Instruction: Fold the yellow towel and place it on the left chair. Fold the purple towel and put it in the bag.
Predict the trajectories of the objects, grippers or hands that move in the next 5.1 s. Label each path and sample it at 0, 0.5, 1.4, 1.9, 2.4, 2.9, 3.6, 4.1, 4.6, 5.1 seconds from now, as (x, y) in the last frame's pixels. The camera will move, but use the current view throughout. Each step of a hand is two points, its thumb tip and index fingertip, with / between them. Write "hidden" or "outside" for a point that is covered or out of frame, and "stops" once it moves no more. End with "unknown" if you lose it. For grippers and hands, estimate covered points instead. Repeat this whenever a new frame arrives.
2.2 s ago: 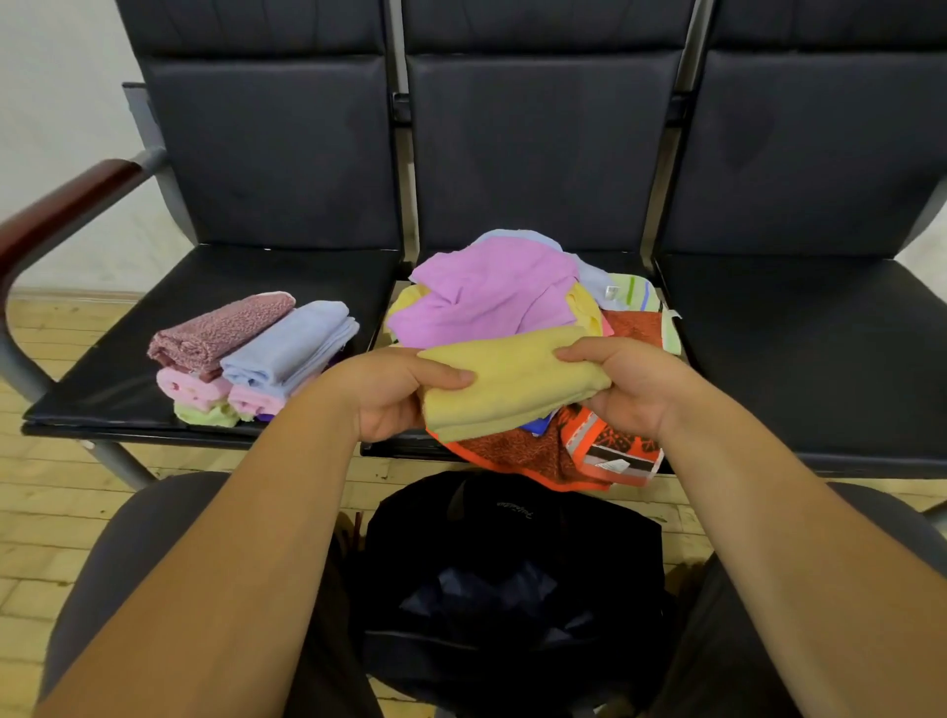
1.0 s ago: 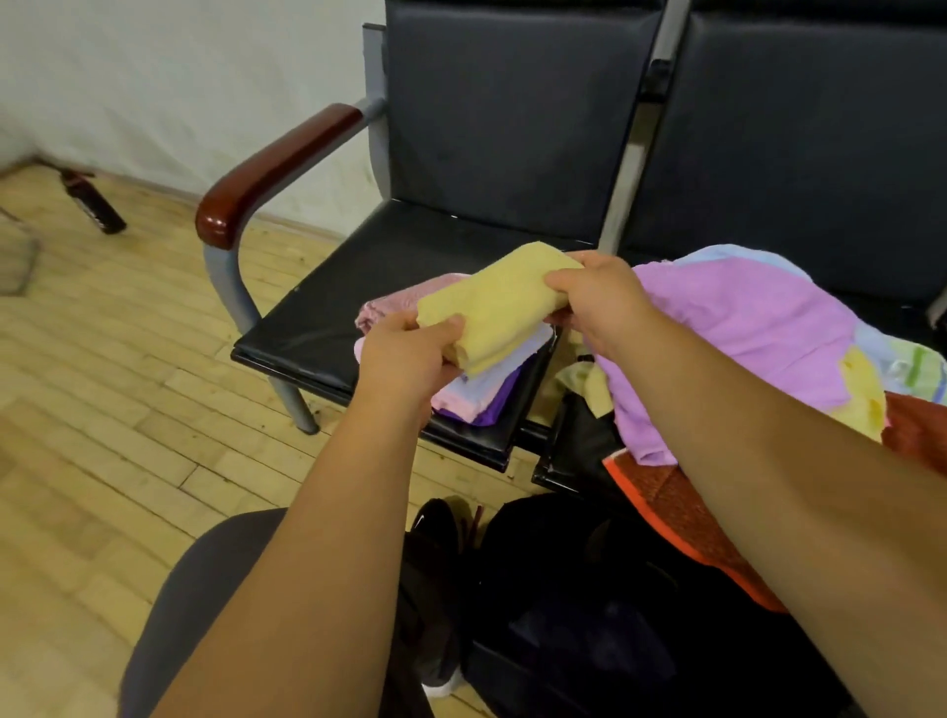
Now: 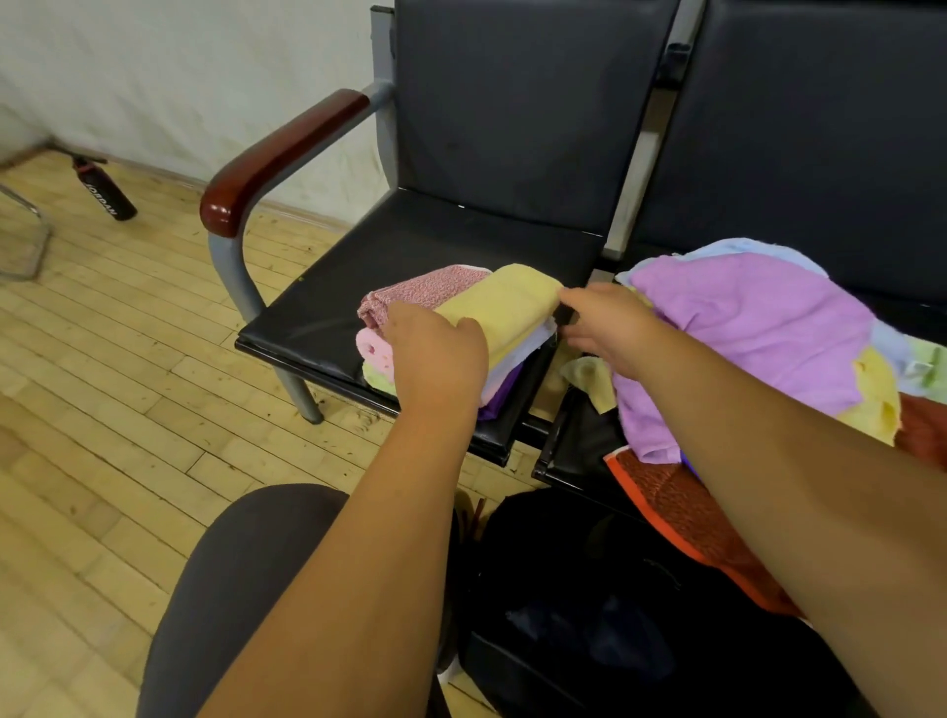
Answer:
yellow towel: (503, 306) (514, 336) stops
purple towel: (755, 329) (755, 329) (759, 336) (761, 337) (775, 341) (801, 353) (812, 371) (886, 377) outside outside
left hand: (452, 328)/(425, 330) (645, 370)/(650, 379) (714, 432)/(720, 416) (741, 455)/(757, 414) (825, 436)/(816, 442) (896, 442)/(853, 476) (683, 428)/(710, 414) (818, 306)/(830, 321) unknown
right hand: (557, 292)/(562, 298) (714, 369)/(704, 371) (741, 476)/(726, 421) (781, 409)/(752, 415) (857, 452)/(867, 429) (916, 475)/(884, 470) outside outside unknown

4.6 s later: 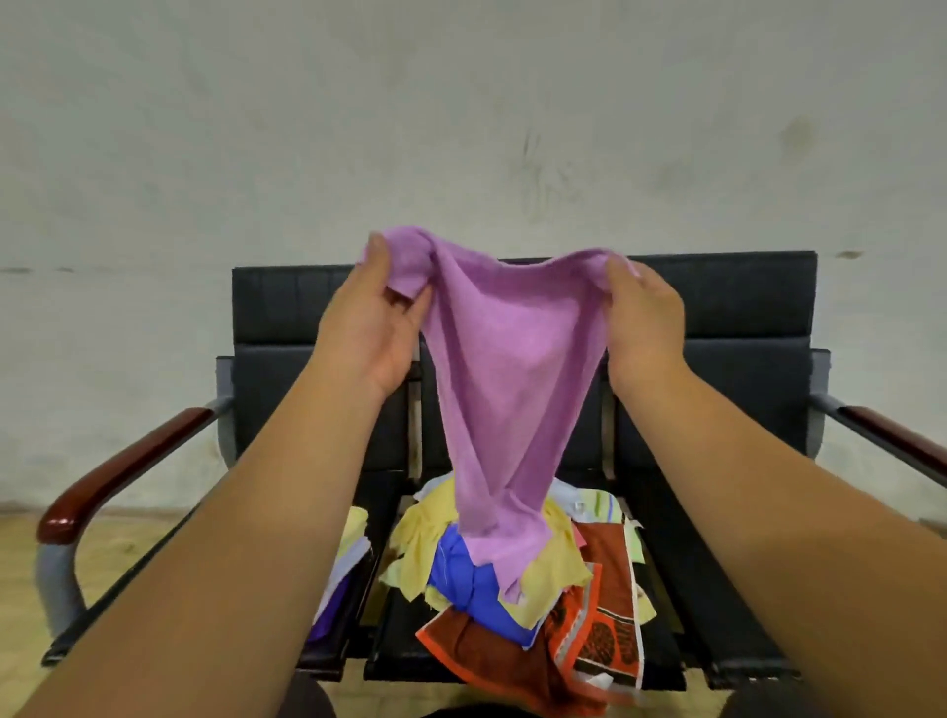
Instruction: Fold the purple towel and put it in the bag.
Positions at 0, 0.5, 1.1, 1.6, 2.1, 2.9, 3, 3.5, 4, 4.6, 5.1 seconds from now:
purple towel: (511, 370) (507, 370) (486, 428) (497, 553) (503, 647) (513, 606) (512, 605) (505, 562) (499, 507) (493, 548) (519, 600)
left hand: (384, 241)/(408, 246) (320, 76)/(319, 92) (357, 215)/(344, 240) (471, 368)/(470, 386) (494, 467)/(504, 476) (490, 571)/(499, 531) (495, 570)/(504, 551) (461, 479)/(466, 468) (451, 361)/(452, 344) (421, 364)/(430, 366) (426, 431)/(441, 419)
right hand: (601, 267)/(586, 279) (678, 92)/(653, 136) (616, 193)/(617, 228) (508, 360)/(504, 395) (492, 465)/(478, 473) (543, 512)/(523, 508) (544, 511)/(523, 507) (564, 455)/(544, 460) (573, 354)/(554, 350) (557, 382)/(536, 377) (578, 461)/(499, 491)

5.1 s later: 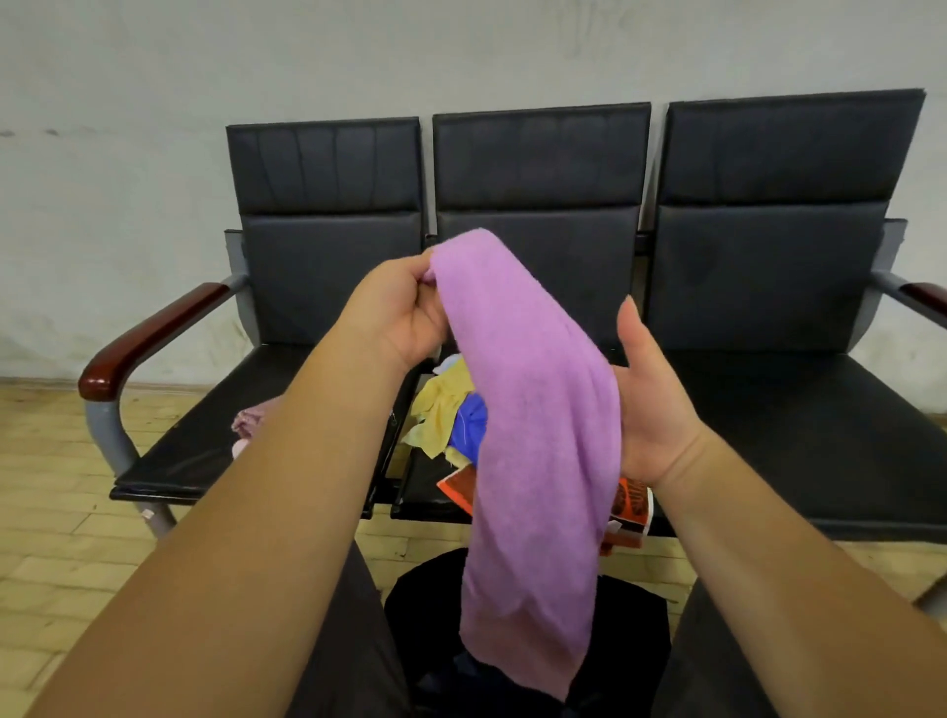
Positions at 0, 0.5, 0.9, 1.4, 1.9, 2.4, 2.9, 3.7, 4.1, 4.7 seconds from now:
purple towel: (539, 444) (520, 503) (513, 472) (498, 541) (498, 490) (495, 476) (496, 515) (486, 480) (493, 466) (493, 470)
left hand: (442, 277)/(459, 267) (470, 393)/(523, 432) (487, 441)/(520, 422) (460, 482)/(475, 474) (477, 468)/(479, 423) (453, 411)/(450, 430) (464, 426)/(464, 443) (449, 405)/(452, 405) (456, 407)/(459, 407) (455, 404)/(461, 400)
right hand: (613, 301)/(521, 338) (564, 395)/(533, 380) (570, 393)/(532, 407) (537, 485)/(525, 482) (524, 425)/(517, 417) (541, 426)/(530, 433) (522, 445)/(516, 454) (532, 413)/(531, 424) (542, 405)/(534, 413) (537, 409)/(533, 405)

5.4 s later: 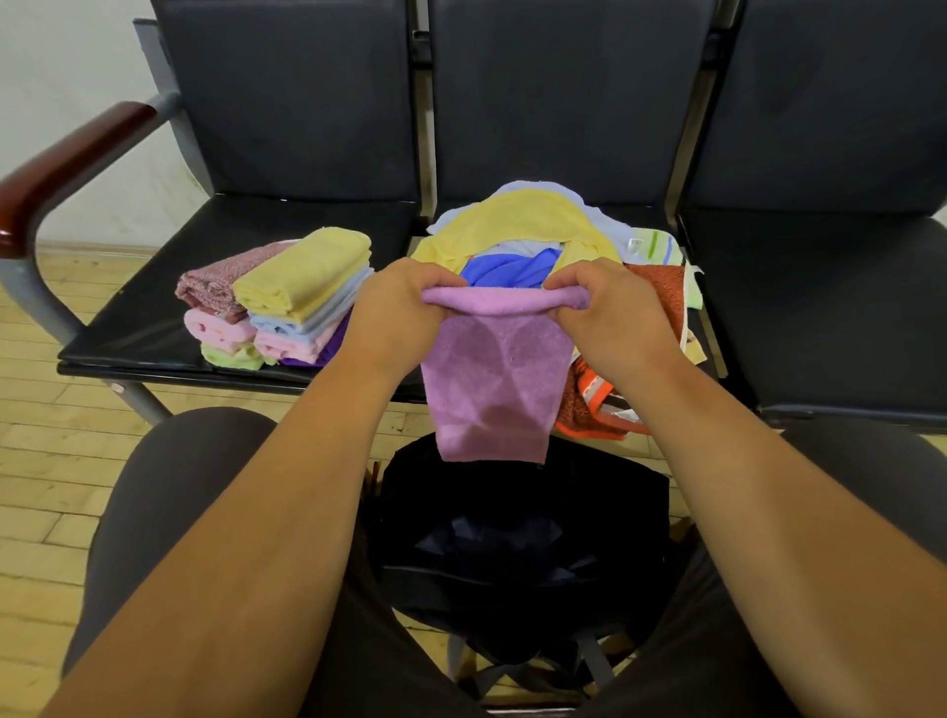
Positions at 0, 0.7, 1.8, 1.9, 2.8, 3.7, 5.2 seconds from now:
purple towel: (497, 370) (504, 351) (514, 360) (517, 364) (506, 352) (513, 310) (473, 330)
left hand: (445, 295)/(465, 293) (450, 252)/(455, 252) (488, 310)/(490, 314) (489, 314)/(479, 314) (472, 322)/(457, 322) (470, 320)/(477, 287) (436, 331)/(429, 326)
right hand: (555, 299)/(547, 285) (559, 280)/(553, 282) (570, 293)/(552, 302) (570, 302)/(568, 315) (539, 327)/(544, 330) (570, 319)/(556, 291) (517, 315)/(508, 304)

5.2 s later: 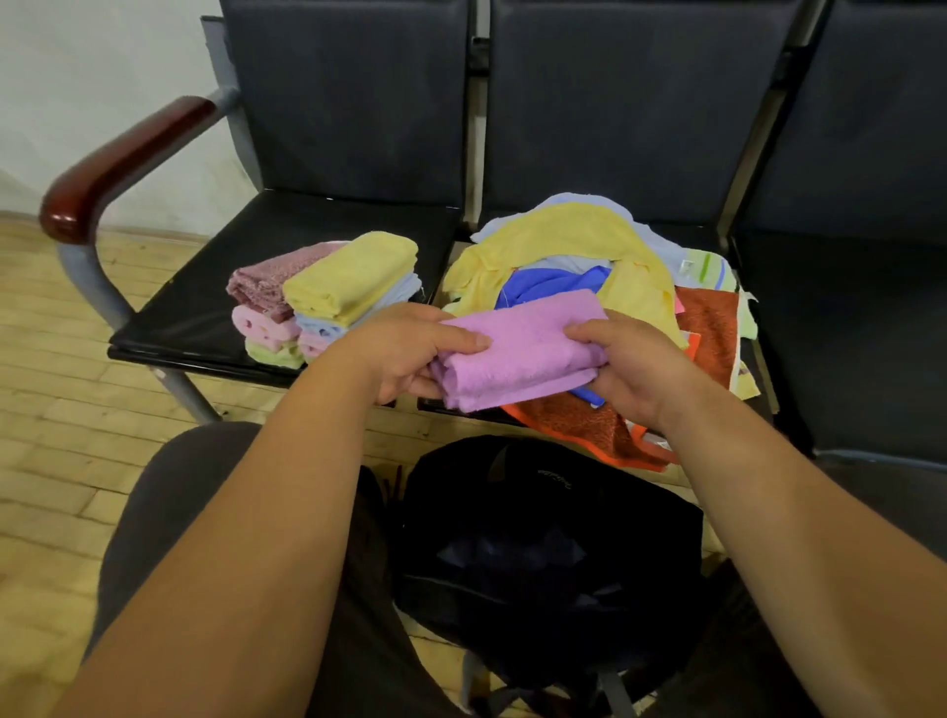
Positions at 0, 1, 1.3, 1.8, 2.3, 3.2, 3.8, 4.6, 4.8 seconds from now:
yellow towel: (351, 277) (351, 277) (351, 277) (351, 277) (347, 290) (345, 315) (338, 325) (329, 325) (341, 336)
purple towel: (522, 349) (303, 222) (301, 246) (296, 259) (296, 264) (293, 282) (288, 287) (281, 284) (296, 282)
stack of folded towels: (299, 321) (299, 321) (299, 321) (299, 321) (335, 334) (326, 367) (329, 377) (347, 362) (367, 373)
left hand: (486, 350)/(478, 343) (265, 201)/(228, 235) (264, 235)/(232, 266) (285, 264)/(286, 324) (293, 259)/(305, 329) (271, 276)/(288, 343) (274, 290)/(299, 342) (265, 292)/(293, 318) (280, 290)/(294, 320)
right hand: (568, 338)/(558, 325) (329, 187)/(338, 194) (320, 216)/(330, 224) (311, 233)/(336, 262) (313, 244)/(336, 279) (317, 263)/(331, 298) (307, 264)/(331, 300) (306, 262)/(329, 300) (323, 260)/(344, 302)

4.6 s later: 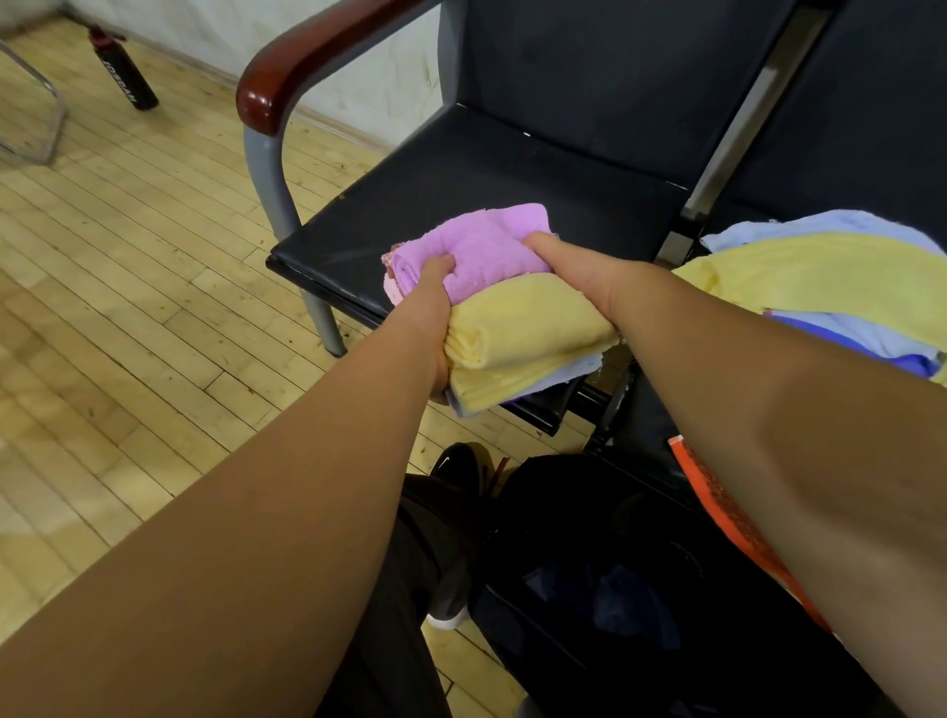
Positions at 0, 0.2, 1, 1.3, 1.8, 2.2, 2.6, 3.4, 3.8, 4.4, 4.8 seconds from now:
yellow towel: (527, 330) (548, 358) outside (677, 705) (652, 694) (639, 645) (617, 641) (617, 640) (610, 636) (633, 646) (656, 656)
purple towel: (473, 249) (501, 262) (681, 656) (721, 615) (689, 608) (678, 570) (667, 565) (672, 572) (666, 583) stops
stack of folded towels: (533, 382) (567, 426) outside outside (684, 711) (667, 646) (655, 602) (659, 610) (671, 547) stops
left hand: (457, 258)/(475, 297) (485, 270)/(480, 303) (626, 580)/(556, 571) (669, 558)/(596, 566) (643, 582)/(605, 607) (639, 555)/(612, 568) (623, 549)/(604, 549) (636, 547)/(586, 546) (595, 539)/(534, 562) (604, 671)/(595, 668) (607, 612)/(596, 600)
right hand: (520, 235)/(521, 284) (551, 245)/(546, 298) (705, 584)/(668, 583) (734, 596)/(691, 618) (696, 608)/(663, 629) (690, 585)/(664, 602) (674, 578)/(662, 584) (623, 623)/(650, 602) (623, 609)/(647, 583) (625, 606)/(642, 588) (649, 629)/(644, 615)

